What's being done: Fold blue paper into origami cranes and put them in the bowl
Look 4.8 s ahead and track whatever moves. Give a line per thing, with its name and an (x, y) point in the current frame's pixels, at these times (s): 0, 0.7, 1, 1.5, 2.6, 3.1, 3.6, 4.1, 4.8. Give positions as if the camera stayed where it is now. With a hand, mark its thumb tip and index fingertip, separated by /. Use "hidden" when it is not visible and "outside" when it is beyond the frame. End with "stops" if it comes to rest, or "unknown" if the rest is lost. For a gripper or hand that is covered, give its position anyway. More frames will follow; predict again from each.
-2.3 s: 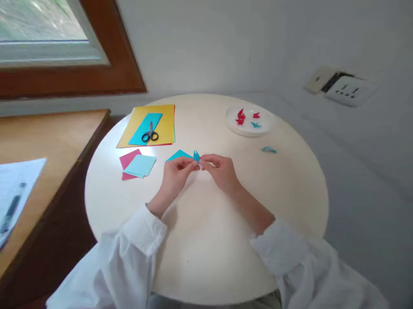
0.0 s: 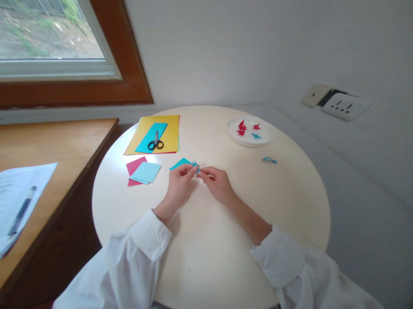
left hand: (200, 168)/(198, 171) (198, 167)/(196, 172) (201, 168)/(198, 173) (204, 176)/(203, 179) (206, 174)/(205, 171) (205, 179)/(205, 177) (209, 174)/(207, 177) (204, 177)/(204, 175) (199, 175)/(203, 175)
right hand: (198, 173)/(196, 175) (196, 173)/(194, 175) (195, 173)/(197, 180) (201, 178)/(199, 184) (208, 174)/(206, 172) (207, 175)/(205, 177) (207, 175)/(206, 175) (206, 171)/(208, 177) (203, 170)/(205, 177)

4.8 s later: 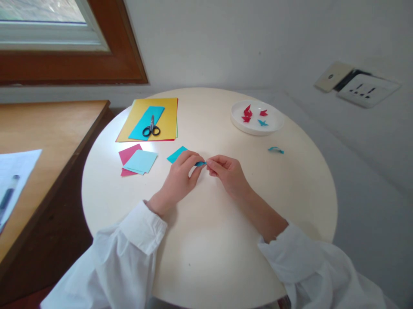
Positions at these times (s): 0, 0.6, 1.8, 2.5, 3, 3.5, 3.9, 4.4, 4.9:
blue origami crane: (200, 164) (199, 163) (195, 160) (197, 160) (196, 161) (200, 160) (205, 156) stops
left hand: (201, 165)/(205, 166) (201, 164)/(205, 166) (205, 159)/(201, 164) (207, 161)/(203, 163) (205, 160)/(201, 164) (207, 159)/(204, 162) (206, 161)/(196, 149) (203, 160)/(196, 154) (207, 164)/(202, 163)

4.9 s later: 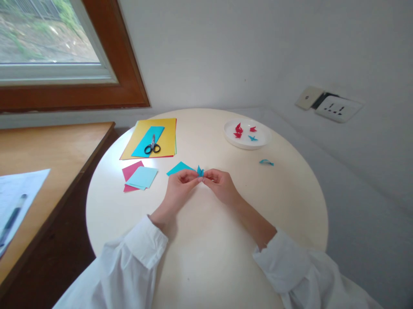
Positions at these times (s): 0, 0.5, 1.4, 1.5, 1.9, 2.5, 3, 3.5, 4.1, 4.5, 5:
left hand: (202, 178)/(198, 177) (199, 177)/(194, 171) (201, 175)/(200, 176) (201, 175)/(200, 177) (199, 179)/(199, 178) (201, 180)/(199, 189) (201, 180)/(202, 189) (196, 175)/(195, 188) (192, 172)/(196, 181) (195, 172)/(196, 182) (196, 171)/(196, 184)
right hand: (199, 178)/(202, 181) (201, 177)/(204, 180) (201, 175)/(199, 177) (203, 173)/(200, 178) (203, 176)/(202, 184) (204, 178)/(205, 190) (204, 175)/(206, 189) (201, 179)/(200, 189) (205, 172)/(202, 177) (202, 174)/(202, 179) (202, 170)/(205, 182)

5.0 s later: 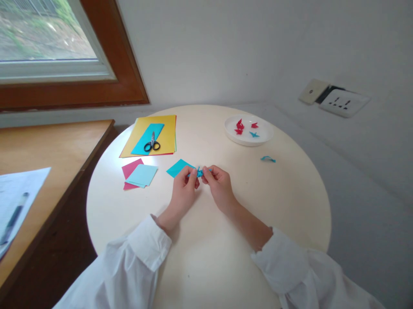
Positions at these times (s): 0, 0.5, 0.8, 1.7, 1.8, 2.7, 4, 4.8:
blue origami crane: (199, 173) (199, 173) (200, 174) (200, 173) (200, 173) (201, 172) (199, 167) (256, 134)
right hand: (202, 167)/(205, 179) (200, 169)/(203, 176) (202, 168)/(204, 178) (201, 167)/(204, 176) (202, 167)/(204, 177) (203, 165)/(207, 177) (204, 170)/(204, 172) (259, 134)/(258, 135)

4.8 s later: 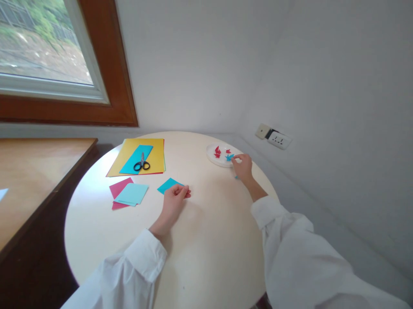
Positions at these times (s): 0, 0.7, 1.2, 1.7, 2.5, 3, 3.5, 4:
small blue paper square: (170, 186) (170, 186) (170, 188) (176, 190) (185, 184) (190, 189) stops
left hand: (190, 184)/(187, 192) (182, 181)/(181, 190) (147, 175)/(144, 186) (159, 181)/(160, 176) (180, 185)/(177, 189) (185, 187)/(183, 181) (175, 193)/(183, 188) (180, 196)/(184, 188)
right hand: (232, 158)/(231, 159) (239, 147)/(238, 149) (171, 202)/(168, 185) (175, 197)/(172, 185) (187, 188)/(182, 177) (195, 187)/(191, 184) (197, 187)/(191, 185) (200, 190)/(191, 185)

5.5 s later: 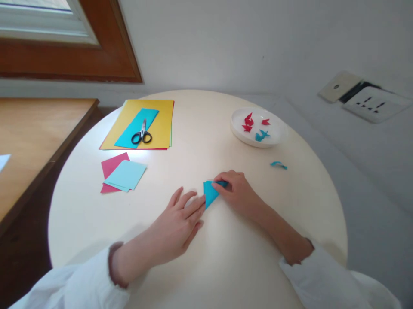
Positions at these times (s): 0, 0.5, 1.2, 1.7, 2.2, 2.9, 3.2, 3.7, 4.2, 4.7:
left hand: (200, 222)/(210, 208) (201, 222)/(209, 208) (200, 223)/(207, 210) (204, 222)/(213, 199) (207, 229)/(215, 203) (192, 214)/(213, 203) (189, 219)/(213, 207) (191, 220)/(213, 209) (193, 223)/(212, 209) (202, 218)/(216, 200)

